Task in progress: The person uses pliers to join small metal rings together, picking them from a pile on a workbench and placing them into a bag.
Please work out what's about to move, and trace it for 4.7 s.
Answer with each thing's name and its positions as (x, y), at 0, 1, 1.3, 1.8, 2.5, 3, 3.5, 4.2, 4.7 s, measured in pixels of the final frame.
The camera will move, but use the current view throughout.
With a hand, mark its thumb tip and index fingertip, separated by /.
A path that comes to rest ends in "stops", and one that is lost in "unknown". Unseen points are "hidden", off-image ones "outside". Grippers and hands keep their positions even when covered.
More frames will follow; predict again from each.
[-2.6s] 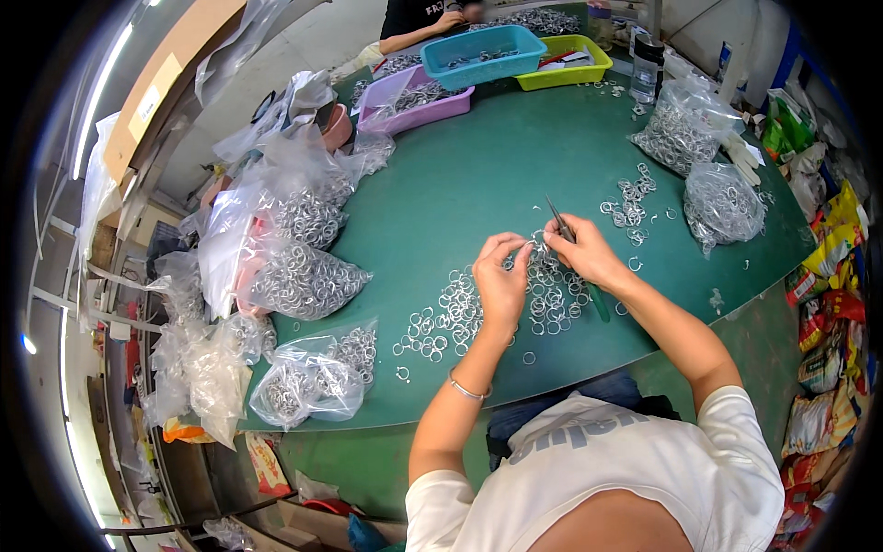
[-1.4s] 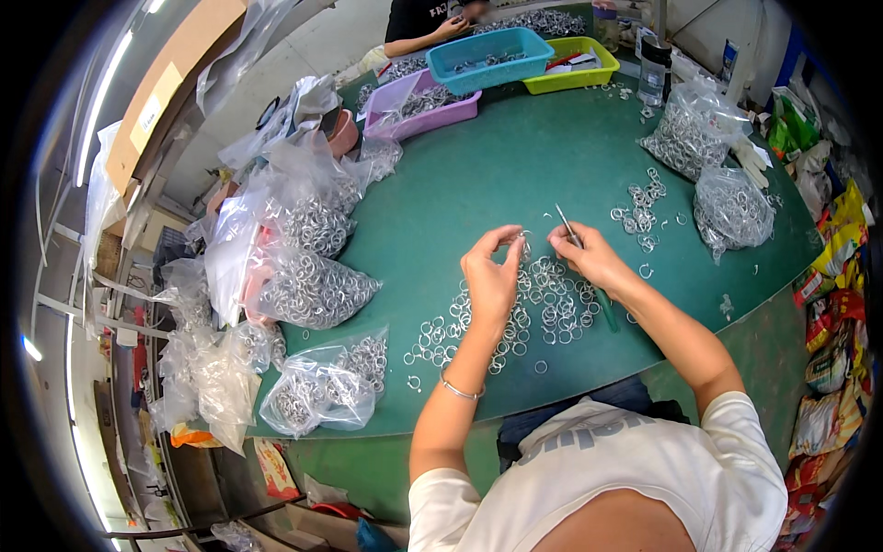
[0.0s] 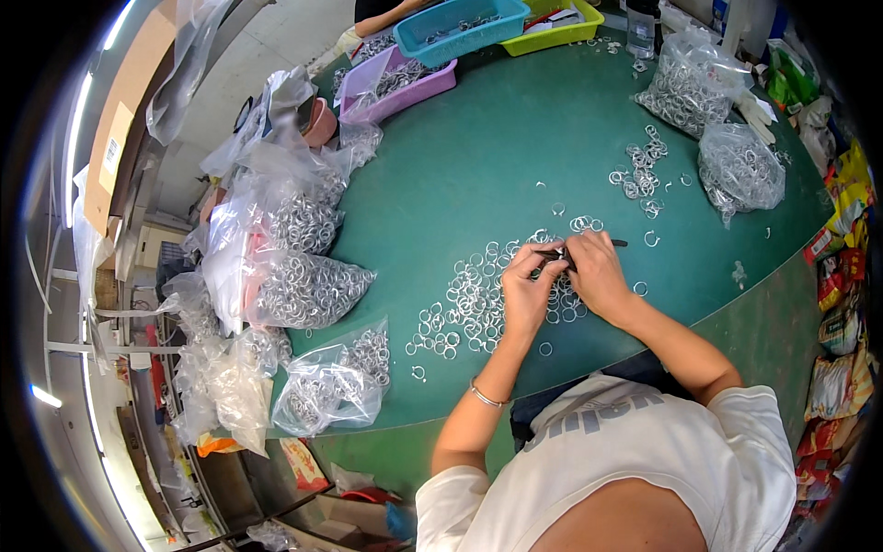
green-handled needle-nose pliers: (579, 251) (590, 257) (586, 253) (605, 252) (601, 241) (595, 251) (592, 241) (585, 255) (588, 256)
small linked metal rings: (560, 254) (549, 230) (547, 235) (559, 252) hidden hidden hidden hidden hidden
left hand: (563, 264)/(560, 250) (538, 231)/(543, 233) (536, 242)/(541, 236) (545, 251)/(548, 250) (530, 256)/(523, 240) (548, 259)/(546, 245) (537, 252)/(537, 246) (523, 250)/(526, 244) (534, 255)/(540, 253)
right hand: (569, 265)/(570, 251) (551, 236)/(549, 244) (553, 241)/(559, 230) (565, 243)/(562, 247) (562, 230)/(566, 235) (557, 246)/(552, 243) (555, 234)/(558, 237) (547, 250)/(546, 252) (553, 251)/(558, 256)

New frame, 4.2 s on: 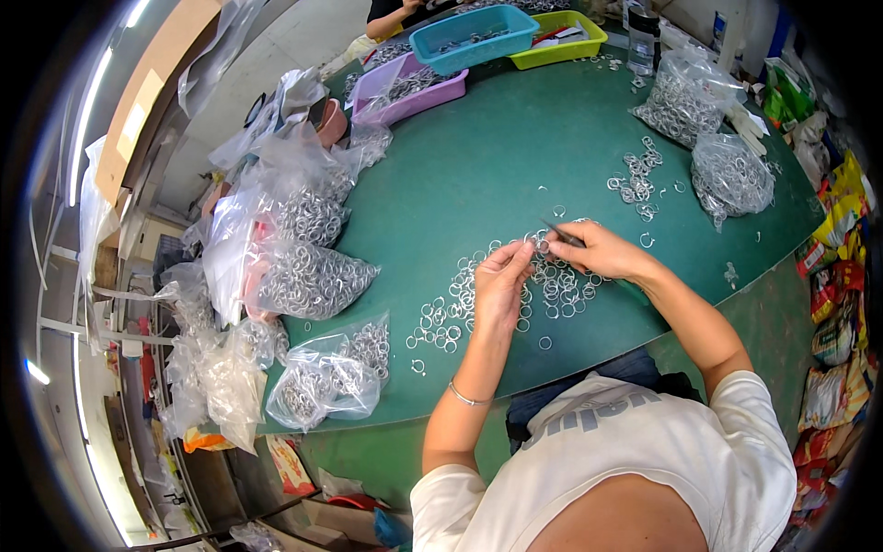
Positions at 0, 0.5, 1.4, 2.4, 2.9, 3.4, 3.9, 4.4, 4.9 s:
green-handled needle-nose pliers: (585, 251) (588, 251) (574, 275) (579, 279) (599, 285) (585, 264) (575, 273) (568, 256) (561, 268)
small linked metal rings: (538, 244) (546, 249) (539, 256) (558, 280) (521, 256) hidden hidden hidden hidden
small linked metal rings: hidden hidden hidden hidden hidden (544, 270) (538, 270) (534, 262) (519, 262)
left hand: (526, 245)/(529, 240) (537, 249)/(543, 247) (527, 254)/(526, 245) (563, 292)/(560, 271) (521, 264)/(524, 250) (533, 277)/(531, 271) (532, 274)/(527, 274) (529, 270)/(523, 263) (505, 263)/(514, 266)
right hand: (549, 245)/(547, 248) (554, 246)/(560, 252) (548, 272)/(564, 268) (566, 292)/(571, 278) (575, 281)/(579, 269) (552, 263)/(556, 267) (547, 266)/(550, 260) (536, 251)/(537, 253) (526, 261)/(523, 253)

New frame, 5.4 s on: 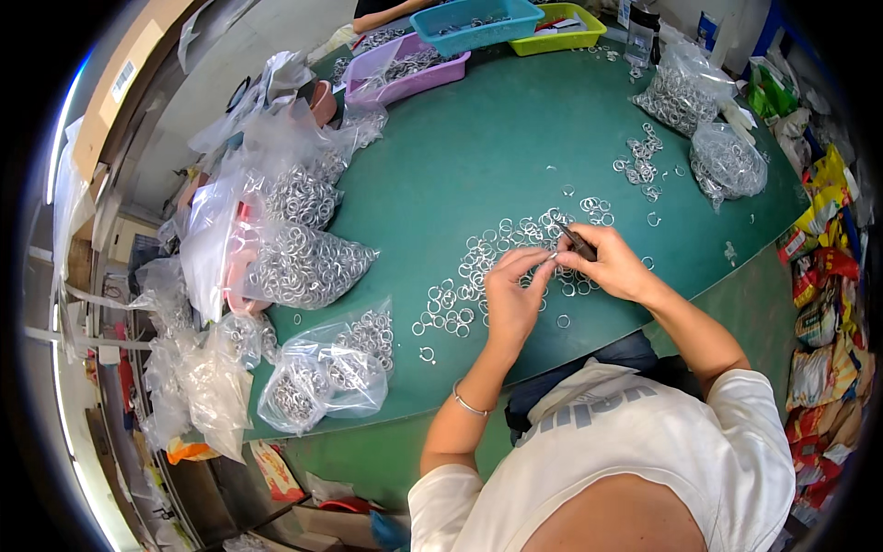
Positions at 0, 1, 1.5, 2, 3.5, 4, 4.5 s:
green-handled needle-nose pliers: (593, 258) (599, 273) (595, 272) (596, 276) (612, 269) (654, 165) (681, 169)
small linked metal rings: (555, 254) (579, 274) (578, 279) (575, 279) hidden hidden hidden
left hand: (548, 263)/(543, 247) (579, 284)/(572, 268) (581, 291)/(576, 267) (575, 289)/(571, 267) (542, 264)/(538, 267) (576, 223)/(576, 192) (611, 172)/(613, 159)
right hand: (558, 252)/(567, 250) (592, 280)/(592, 271) (587, 282)/(590, 274) (582, 284)/(587, 273) (590, 263)/(593, 261) (638, 169)/(639, 145) (655, 151)/(657, 157)

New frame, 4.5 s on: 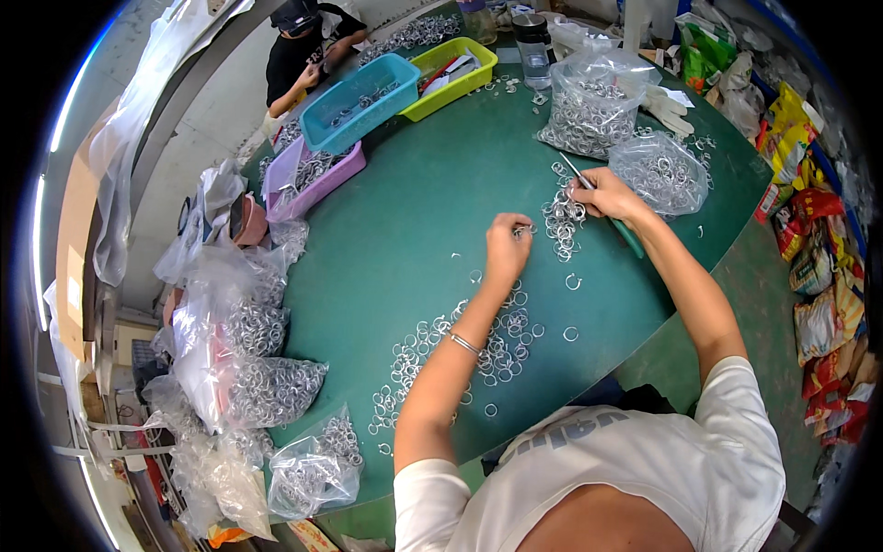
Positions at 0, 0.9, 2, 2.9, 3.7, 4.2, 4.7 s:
green-handled needle-nose pliers: (603, 206) (584, 220) (596, 216) (573, 261) (573, 295) (573, 300) (563, 314)
tangled bunch of metal rings: (563, 211) (554, 222) (551, 188) (526, 264) (515, 290) (517, 297) (519, 301)
left hand: (529, 230)/(527, 215) (545, 222)/(544, 210) (535, 174)/(533, 172) (535, 270)/(533, 255) (529, 292)/(518, 271) (497, 293)/(494, 279) (517, 294)/(509, 273)
right hand: (569, 196)/(574, 200) (565, 227)/(569, 210) (567, 198)/(571, 200) (537, 256)/(541, 253) (528, 279)/(536, 283) (533, 289)/(538, 290) (521, 299)/(524, 296)

